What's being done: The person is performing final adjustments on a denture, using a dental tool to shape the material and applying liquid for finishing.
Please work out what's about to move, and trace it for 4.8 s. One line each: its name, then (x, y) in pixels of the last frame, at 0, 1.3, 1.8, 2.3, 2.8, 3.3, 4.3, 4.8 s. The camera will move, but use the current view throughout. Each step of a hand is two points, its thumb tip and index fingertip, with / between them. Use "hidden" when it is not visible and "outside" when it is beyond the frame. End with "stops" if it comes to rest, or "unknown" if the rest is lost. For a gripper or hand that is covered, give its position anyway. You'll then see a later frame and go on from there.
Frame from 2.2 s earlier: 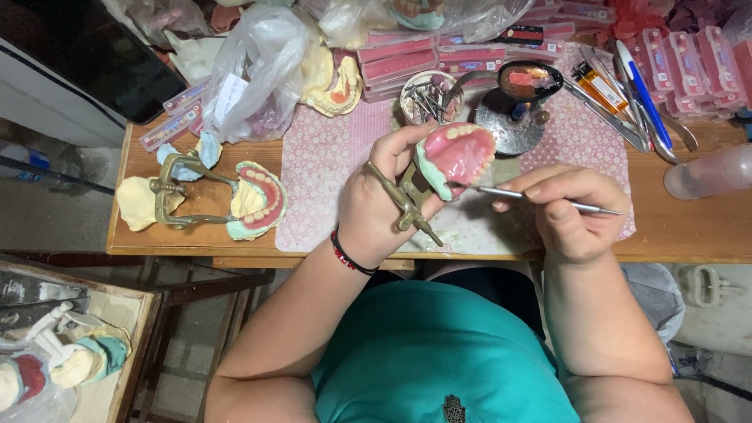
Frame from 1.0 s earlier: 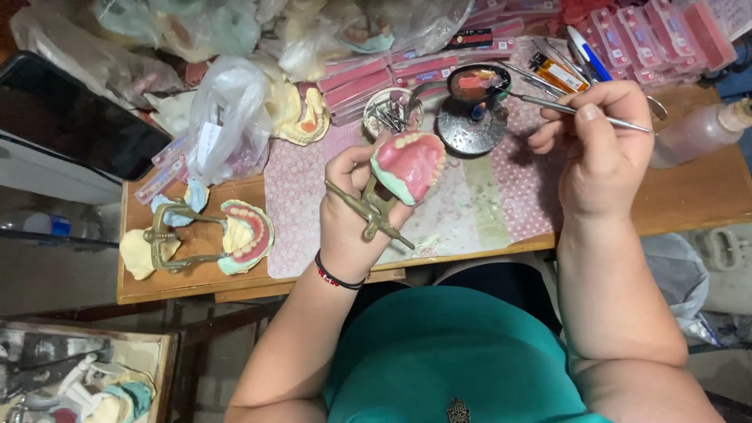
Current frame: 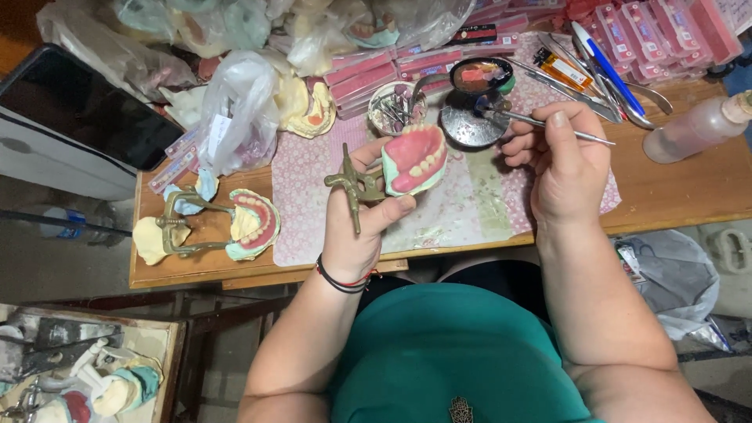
metal dental wax spatula: (549, 127) (561, 104) (496, 180) (494, 181) (503, 176) (544, 126) (495, 173) (504, 166)
right hand: (558, 113)/(541, 114) (568, 89)/(550, 95) (511, 179)/(497, 176) (511, 176)/(497, 177) (522, 172)/(508, 173) (565, 111)/(542, 121) (512, 168)/(495, 169) (527, 154)/(507, 162)

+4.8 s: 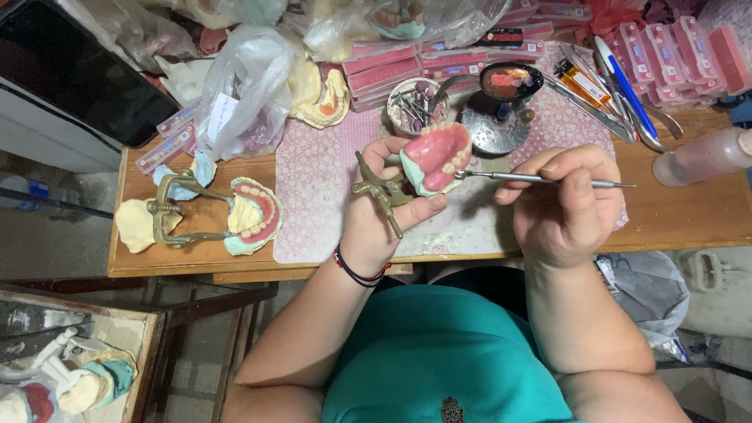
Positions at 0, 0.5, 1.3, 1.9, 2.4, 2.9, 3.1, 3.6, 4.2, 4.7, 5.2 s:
metal dental wax spatula: (545, 180) (536, 175) (519, 191) (520, 182) (609, 118) (607, 122) (550, 172) (540, 176) (531, 168) (580, 128) (581, 127)
right hand: (574, 170)/(548, 175) (577, 161)/(548, 165) (550, 184)/(520, 188) (555, 170)/(532, 172) (635, 102)/(607, 111) (624, 108)/(599, 110) (579, 163)/(552, 168) (574, 167)/(546, 168) (571, 155)/(546, 158) (596, 117)/(568, 118) (598, 115)/(571, 117)

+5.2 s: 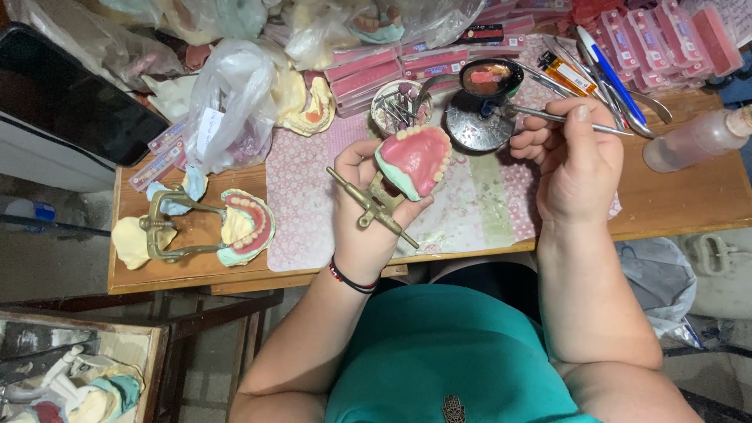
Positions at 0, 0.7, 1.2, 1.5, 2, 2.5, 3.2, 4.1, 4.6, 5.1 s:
upper denture cast on brass articulator arm: (412, 163) (414, 165) (416, 165) (416, 166) (413, 165) (415, 163) (416, 164) (427, 172) stops
metal dental wax spatula: (562, 120) (523, 205) (524, 212) (539, 203) (566, 104) (510, 192) (508, 191) (500, 184) (527, 172) (587, 114)
left hand: (431, 197)/(381, 149) (427, 200)/(374, 149) (431, 206)/(381, 152) (433, 210)/(384, 155) (433, 207)/(383, 155) (434, 205)/(383, 153) (429, 205)/(381, 151) (437, 220)/(394, 157) (433, 216)/(392, 155) (436, 207)/(389, 157)
right hand: (576, 107)/(552, 110) (541, 205)/(517, 204) (535, 221)/(519, 213) (549, 210)/(536, 200) (574, 89)/(558, 94) (524, 193)/(506, 188) (532, 186)/(507, 187) (529, 170)/(508, 173) (559, 160)/(539, 155) (592, 104)/(587, 103)

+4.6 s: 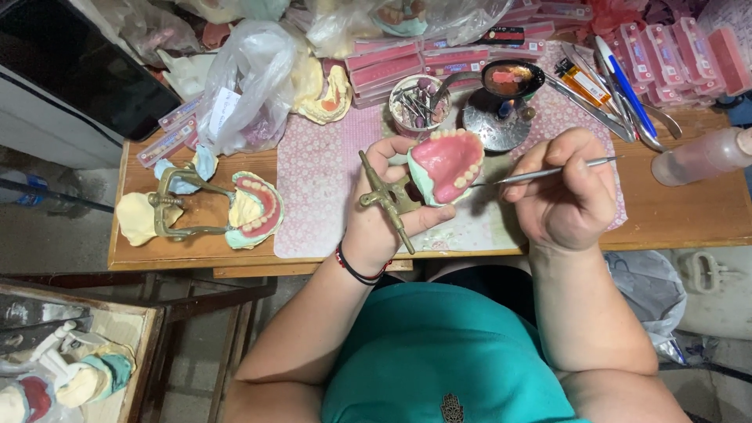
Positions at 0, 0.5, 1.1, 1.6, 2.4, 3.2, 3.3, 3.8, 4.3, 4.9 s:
upper denture cast on brass articulator arm: (444, 167) (443, 166) (441, 162) (443, 162) (445, 162) (444, 162) (444, 162) (442, 162) (439, 160) (428, 155)
metal dental wax spatula: (544, 173) (611, 118) (585, 126) (584, 126) (597, 181) (533, 204) (533, 204) (541, 205) (618, 118) (599, 122)
left hand: (448, 210)/(410, 147) (454, 201)/(410, 147) (449, 194)/(410, 146) (450, 194)/(413, 145) (448, 191)/(417, 146) (449, 194)/(415, 147) (449, 194)/(413, 147) (448, 195)/(412, 147) (454, 191)/(412, 143) (447, 190)/(395, 142)
right hand: (578, 162)/(558, 156) (614, 109)/(608, 109) (589, 115)/(567, 115) (590, 114)/(566, 115) (607, 188)/(577, 177) (532, 214)/(508, 203) (528, 215)/(506, 204) (545, 213)/(518, 205) (603, 109)/(594, 108) (598, 98)/(588, 115)

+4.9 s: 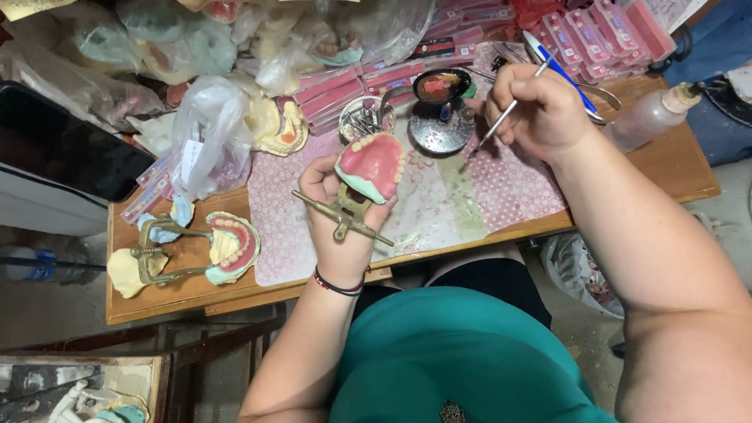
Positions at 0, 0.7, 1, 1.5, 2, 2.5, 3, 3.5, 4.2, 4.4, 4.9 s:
upper denture cast on brass articulator arm: (369, 168) (370, 166) (370, 167) (371, 166) (373, 166) (390, 162) (383, 173) (395, 213) (250, 308) (220, 341) (146, 395)
metal dental wax spatula: (506, 113) (560, 146) (526, 157) (529, 160) (531, 162) stops
round metal alcohol burner: (442, 128) (452, 148) stops
left hand: (392, 197)/(337, 162) (396, 194)/(332, 154) (397, 194)/(330, 145) (396, 193)/(333, 147) (396, 195)/(340, 151) (413, 195)/(360, 150) (405, 199)/(359, 159) (414, 250)/(354, 191) (276, 381)/(210, 303) (240, 379)/(210, 309) (179, 379)/(174, 352)
right hand: (511, 90)/(508, 106) (589, 202)/(547, 118) (528, 162)/(519, 156) (479, 142)/(483, 135) (484, 136)/(496, 137) outside outside unknown

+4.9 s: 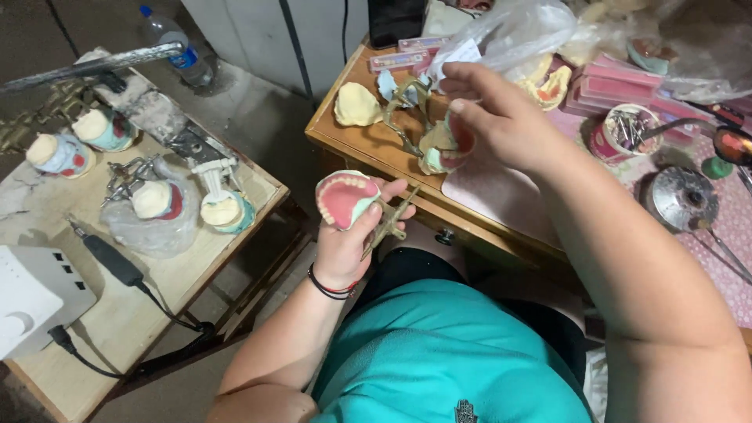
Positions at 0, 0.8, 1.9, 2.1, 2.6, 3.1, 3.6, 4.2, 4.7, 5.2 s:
upper denture cast on brass articulator arm: (348, 201) (378, 199) (609, 212) (619, 230) (621, 203) (666, 201) (686, 206) (658, 224) (706, 234) (641, 249)
lower denture cast on brass articulator base: (445, 145) (504, 198) (586, 310) (580, 304) (585, 254) (604, 231) (629, 238) (612, 268) (608, 280) (668, 277)
left hand: (380, 208)/(384, 187) (422, 201)/(423, 177) (626, 243)/(658, 209) (610, 243)/(670, 205) (638, 204)/(657, 168) (616, 181)/(685, 161) (617, 280)/(686, 167) (674, 192)/(697, 187) (733, 227)/(743, 192) (686, 241)/(722, 191)
right hand: (453, 106)/(447, 68) (512, 163)/(517, 163) (674, 227)/(599, 252) (650, 223)/(593, 244) (634, 297)/(617, 220) (639, 258)/(646, 211) (678, 265)/(668, 215) (662, 303)/(662, 237) (652, 292)/(665, 251) (656, 310)/(746, 247)

